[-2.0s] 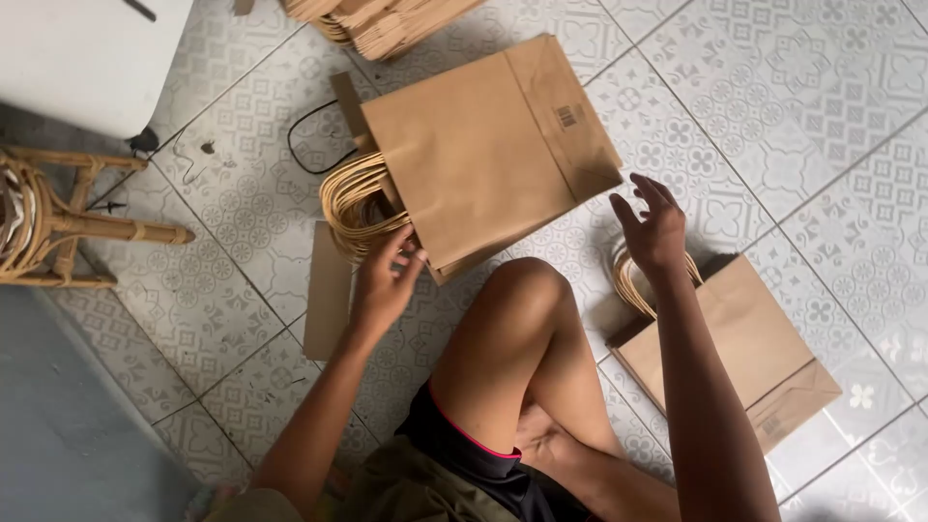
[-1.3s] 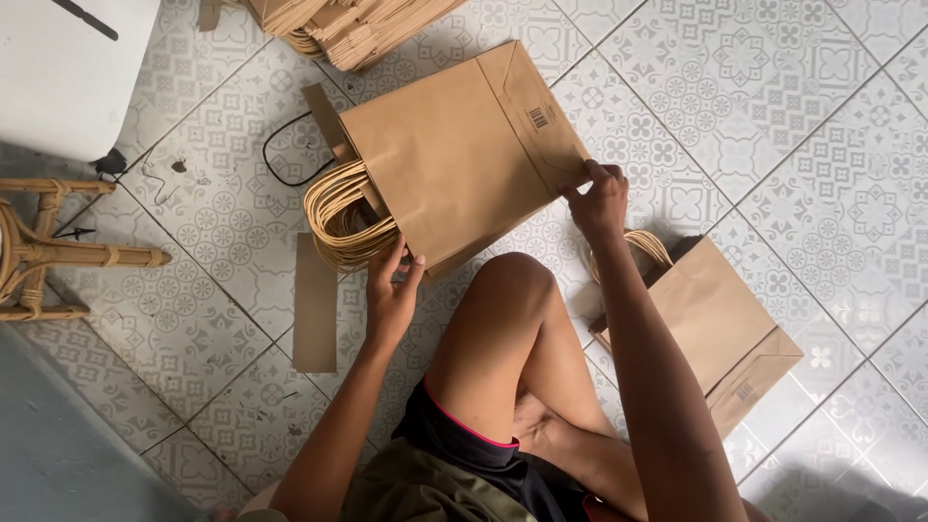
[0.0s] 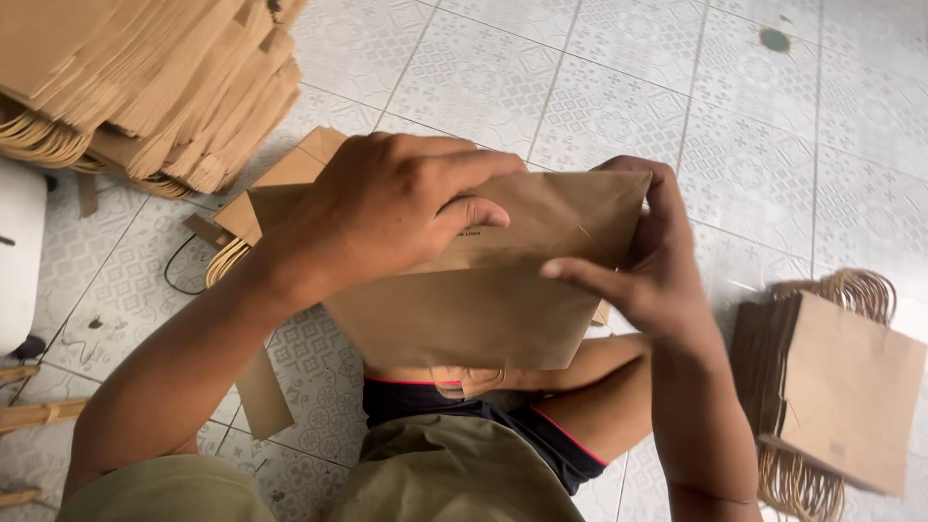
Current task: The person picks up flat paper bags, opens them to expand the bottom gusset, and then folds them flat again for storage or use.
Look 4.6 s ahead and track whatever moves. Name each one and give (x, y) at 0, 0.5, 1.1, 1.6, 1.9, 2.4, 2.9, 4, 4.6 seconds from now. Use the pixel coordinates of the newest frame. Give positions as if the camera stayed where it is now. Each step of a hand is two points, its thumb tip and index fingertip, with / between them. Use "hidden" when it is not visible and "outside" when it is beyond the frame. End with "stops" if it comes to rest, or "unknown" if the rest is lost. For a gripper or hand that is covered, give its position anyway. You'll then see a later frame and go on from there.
brown paper bag with handles: (464, 268) (574, 355) (621, 366) (680, 307) (685, 253) (656, 213) (603, 188) (572, 168) (623, 172)
left hand: (494, 212)/(508, 167) (493, 315)/(533, 248) (544, 331)/(535, 247) (594, 236)/(599, 214) (607, 176)/(607, 177) (564, 131)/(573, 153) (531, 128)/(521, 133) (448, 150)/(455, 153) (474, 210)/(482, 173)
right hand: (552, 276)/(602, 179) (721, 324)/(709, 306) (716, 389)/(752, 364) (805, 336)/(779, 326) (738, 274)/(774, 275) (779, 246)/(735, 245) (672, 253)/(677, 250) (722, 279)/(705, 271) (761, 286)/(747, 279)

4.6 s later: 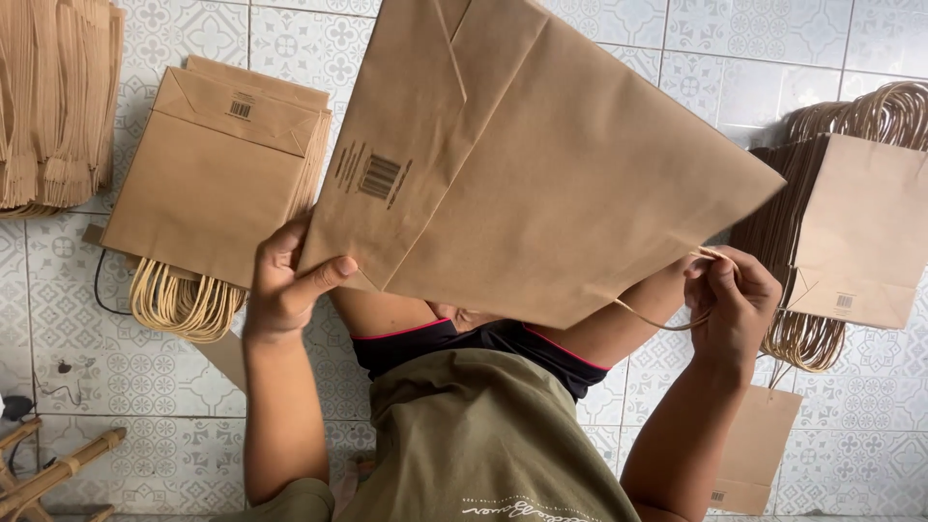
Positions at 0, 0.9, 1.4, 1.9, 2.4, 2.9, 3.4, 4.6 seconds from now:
brown paper bag with handles: (529, 167) (502, 203) (523, 152) (582, 237) (615, 175) (559, 203) (546, 201) (489, 212)
left hand: (344, 270)/(340, 210) (342, 151)/(332, 136) (362, 157)/(343, 115) (494, 240)/(496, 214) (586, 303)/(594, 286) (498, 239)/(494, 226) (445, 225)/(471, 221) (523, 314)/(520, 322)
right hand: (728, 261)/(712, 250) (688, 263)/(718, 236) (775, 301)/(765, 235) (747, 338)/(782, 197) (594, 306)/(684, 203) (656, 281)/(706, 203) (666, 254)/(686, 226) (514, 291)/(517, 304)

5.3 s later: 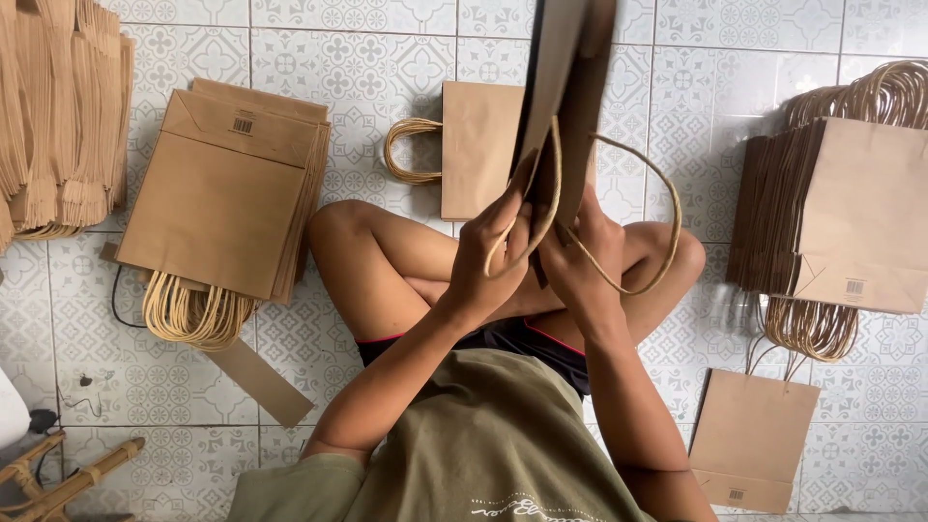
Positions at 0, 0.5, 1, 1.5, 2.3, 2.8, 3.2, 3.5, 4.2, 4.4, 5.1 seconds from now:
brown paper bag with handles: (563, 116) (565, 130) (558, 124) (524, 214) (493, 146) (514, 144) (515, 141) (517, 138) (515, 139) (513, 138) (490, 159)
left hand: (526, 207)/(530, 163) (464, 181)/(465, 135) (559, 260)/(560, 183) (437, 217)/(418, 204) (428, 143)/(404, 107) (459, 143)/(432, 120) (470, 146)/(440, 121) (475, 145)/(448, 118) (468, 143)/(441, 118) (458, 137)/(433, 112) (208, 312)/(173, 318)
right hand: (536, 213)/(554, 202) (604, 209)/(609, 207) (589, 225)/(589, 221) (611, 258)/(606, 252) (583, 183)/(591, 177) (599, 136)/(613, 128) (584, 138)/(605, 128) (585, 134)/(607, 123) (577, 129)/(603, 113) (580, 129)/(602, 111) (326, 150)/(330, 135)

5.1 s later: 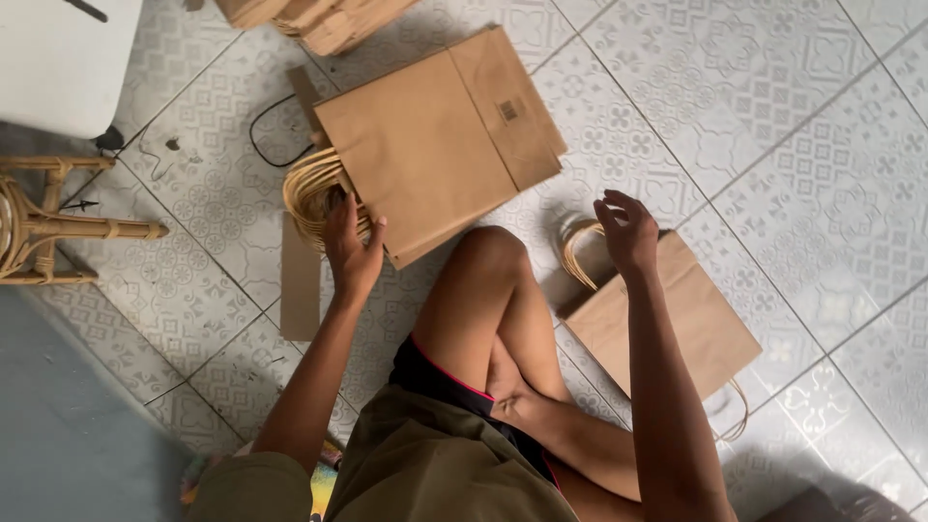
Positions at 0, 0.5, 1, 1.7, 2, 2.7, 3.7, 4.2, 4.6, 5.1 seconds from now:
brown paper bag with handles: (432, 148) (431, 146) (457, 123) (574, 391) (669, 432) (656, 379) (755, 399) (695, 321) (719, 419) (699, 454)
left hand: (385, 217)/(354, 192) (380, 218)/(354, 194) (400, 204)/(369, 168) outside outside (695, 326)/(689, 308) (735, 444)/(752, 401) (732, 465)/(716, 390) (764, 489)/(764, 500) (698, 433)/(723, 432)
right hand: (597, 203)/(608, 193) (528, 168)/(551, 150) (565, 158)/(584, 142) outside outside outside outside outside/(708, 494) outside outside

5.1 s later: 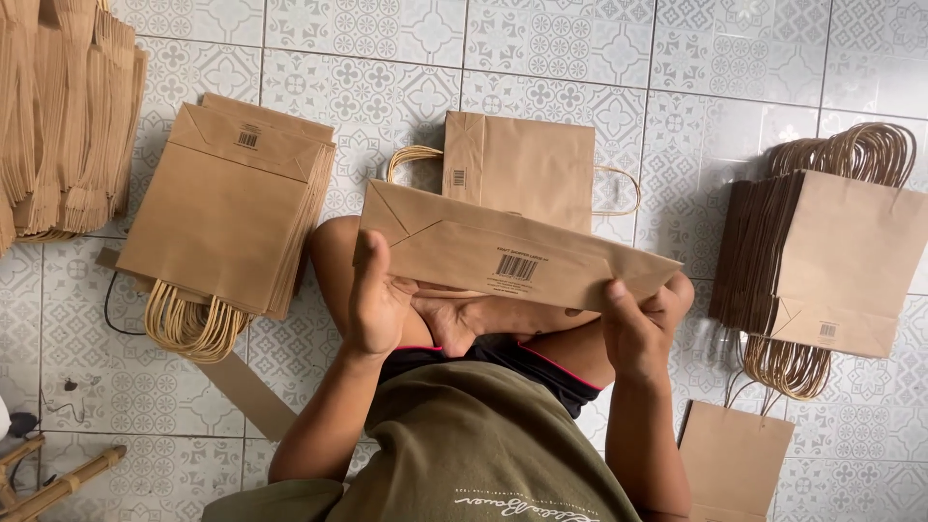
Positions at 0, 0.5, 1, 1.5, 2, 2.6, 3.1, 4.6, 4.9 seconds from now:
brown paper bag with handles: (515, 249) (510, 251) (507, 246) (509, 258) (490, 219) (522, 194) (500, 177) (541, 233) (562, 213)
left hand: (378, 241)/(411, 224) (417, 263)/(425, 259) (444, 233)/(445, 228) (428, 241)/(417, 211) (466, 262)/(449, 219) (403, 252)/(375, 206) (532, 289)/(485, 176) (542, 258)/(530, 226) (536, 259)/(556, 200)
right hand: (616, 293)/(610, 297) (610, 293)/(625, 291) (602, 298)/(610, 291) (603, 294)/(611, 294) (656, 284)/(592, 265) (642, 261)/(653, 246) (563, 340)/(545, 256) (571, 271)/(568, 302) (547, 271)/(559, 263)

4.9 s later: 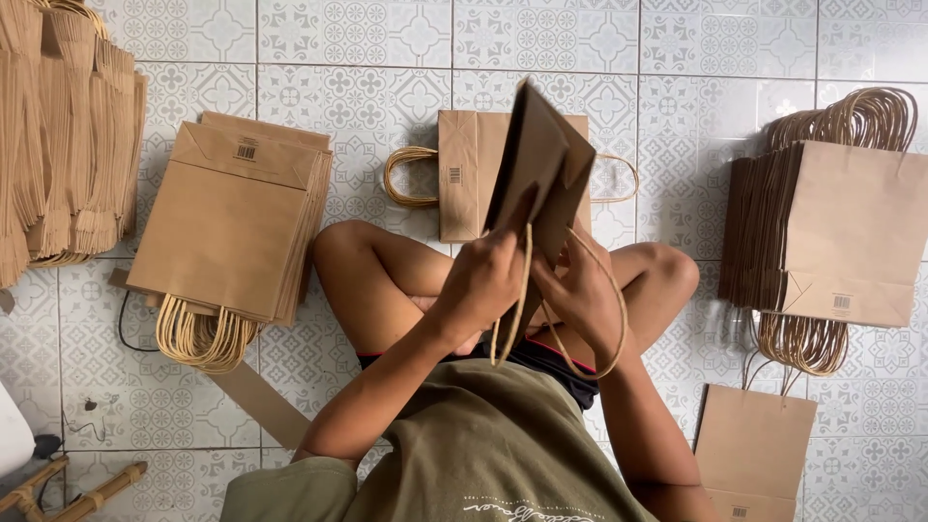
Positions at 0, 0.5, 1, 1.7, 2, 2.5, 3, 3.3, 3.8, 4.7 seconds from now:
brown paper bag with handles: (539, 196) (549, 171) (563, 165) (557, 223) (516, 233) (478, 197) (509, 137) (515, 131) (515, 127) (514, 135)
left hand: (517, 243)/(531, 182) (457, 170)/(465, 107) (493, 190)/(500, 134) (429, 186)/(424, 150) (412, 206)/(410, 189) (402, 187)/(396, 179) (433, 146)/(420, 121) (446, 143)/(430, 117) (462, 139)/(439, 119) (461, 133)/(437, 117)
right hand: (531, 254)/(542, 246) (622, 203)/(651, 128) (610, 196)/(608, 169) (628, 247)/(618, 244) (631, 235)/(624, 230) (627, 202)/(609, 192) (642, 132)/(645, 126) (636, 132)/(642, 123) (622, 136)/(636, 119) (620, 132)/(631, 125)

